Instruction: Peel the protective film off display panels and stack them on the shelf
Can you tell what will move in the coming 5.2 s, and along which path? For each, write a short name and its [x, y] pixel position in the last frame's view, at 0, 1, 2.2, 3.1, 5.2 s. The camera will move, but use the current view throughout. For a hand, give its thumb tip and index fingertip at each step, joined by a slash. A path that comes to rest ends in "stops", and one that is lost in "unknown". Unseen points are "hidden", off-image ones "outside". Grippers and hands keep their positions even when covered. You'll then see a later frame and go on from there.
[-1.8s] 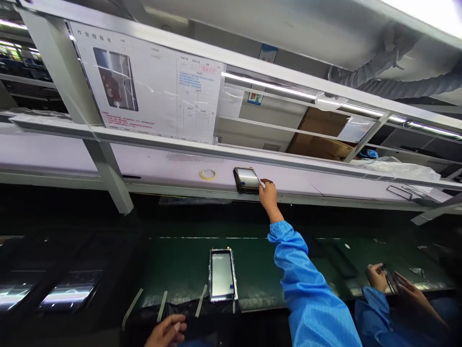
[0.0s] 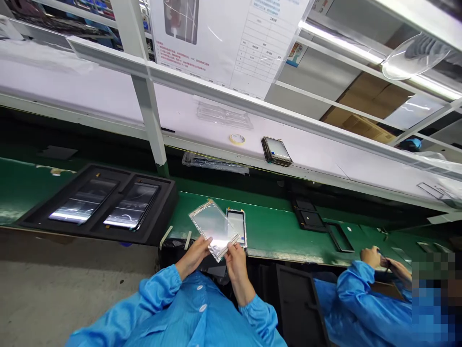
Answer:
clear glass touch panel: [214, 228] [193, 257] [179, 261] [178, 267] [205, 254]
clear protective film: hidden [194, 257] [183, 257] hidden hidden
left hand: [210, 237]/[214, 233] [187, 250]/[197, 247] [172, 252]/[186, 252] [170, 274]/[184, 263] [205, 249]/[204, 261]
right hand: [229, 241]/[229, 239] [179, 292]/[186, 278] [187, 255]/[189, 259] [213, 240]/[213, 247] [226, 254]/[223, 258]

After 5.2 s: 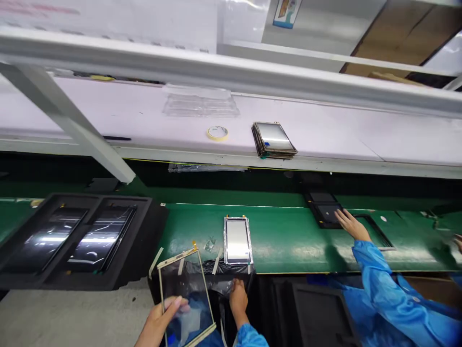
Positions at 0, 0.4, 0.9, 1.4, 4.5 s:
clear glass touch panel: [186, 299] [226, 296] [279, 134] [277, 134] [154, 107]
black LCD panel with silver back: [47, 239] [47, 239] [47, 239] [47, 239] outside
left hand: [180, 298]/[187, 309] [207, 285]/[221, 277] unknown
right hand: [225, 281]/[223, 284] [246, 266]/[248, 244] [292, 129]/[294, 127] [286, 140]/[286, 133] [44, 218]/[72, 213]

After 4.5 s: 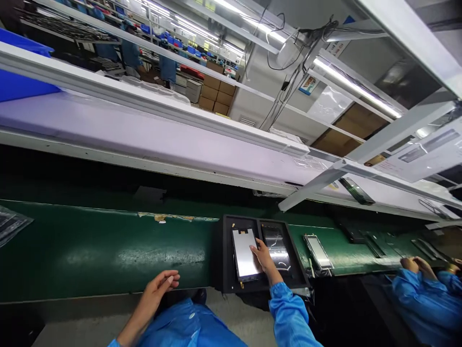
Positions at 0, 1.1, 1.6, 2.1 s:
black LCD panel with silver back: [247, 254] [241, 242] stops
black LCD panel with silver back: hidden [162, 196] [152, 191] [176, 195]
left hand: [174, 275]/[178, 275] [154, 203]/[152, 205] [165, 193]/[159, 193] [164, 196]/[162, 193]
right hand: [251, 244]/[253, 239] [240, 255]/[250, 244] [257, 313]/[264, 295] [230, 263]/[231, 247]

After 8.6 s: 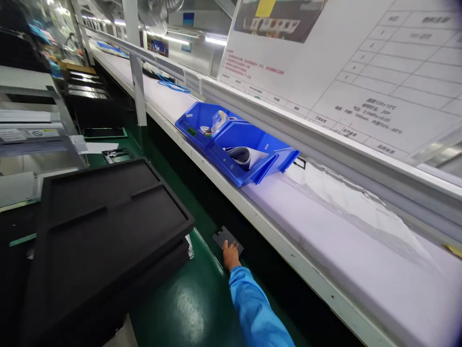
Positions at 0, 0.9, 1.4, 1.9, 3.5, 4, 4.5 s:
black LCD panel with silver back: [228, 242] outside hidden hidden hidden hidden hidden

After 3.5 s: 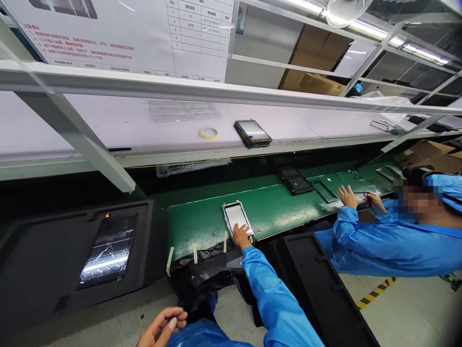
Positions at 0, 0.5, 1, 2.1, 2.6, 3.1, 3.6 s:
clear glass touch panel: [238, 220] [238, 218] [252, 220] [196, 275] [192, 312] [189, 319] [180, 333]
clear protective film: hidden hidden hidden [195, 276] [233, 260] [217, 268] hidden
right hand: [233, 236]/[237, 225] [232, 236]/[238, 221] [259, 227]/[260, 225] [189, 318]/[190, 317] [252, 254]/[255, 255] [229, 281]/[226, 276] [194, 318]/[200, 316]

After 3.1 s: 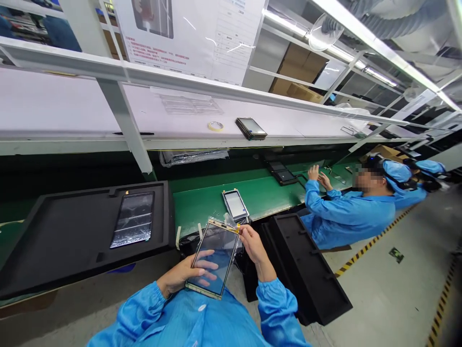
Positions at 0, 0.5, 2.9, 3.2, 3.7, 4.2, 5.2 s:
clear glass touch panel: [213, 258] [206, 268] [220, 225] [254, 192] [259, 125] [259, 126] [255, 126]
left hand: [205, 272]/[212, 253] [193, 283]/[202, 271] [227, 221]/[227, 224] [244, 206]/[243, 202] unknown
right hand: [243, 230]/[238, 230] [215, 260]/[218, 262] [240, 218]/[236, 223] [261, 192]/[258, 184] [265, 124]/[266, 122] [268, 127]/[267, 123] [235, 215]/[235, 209]

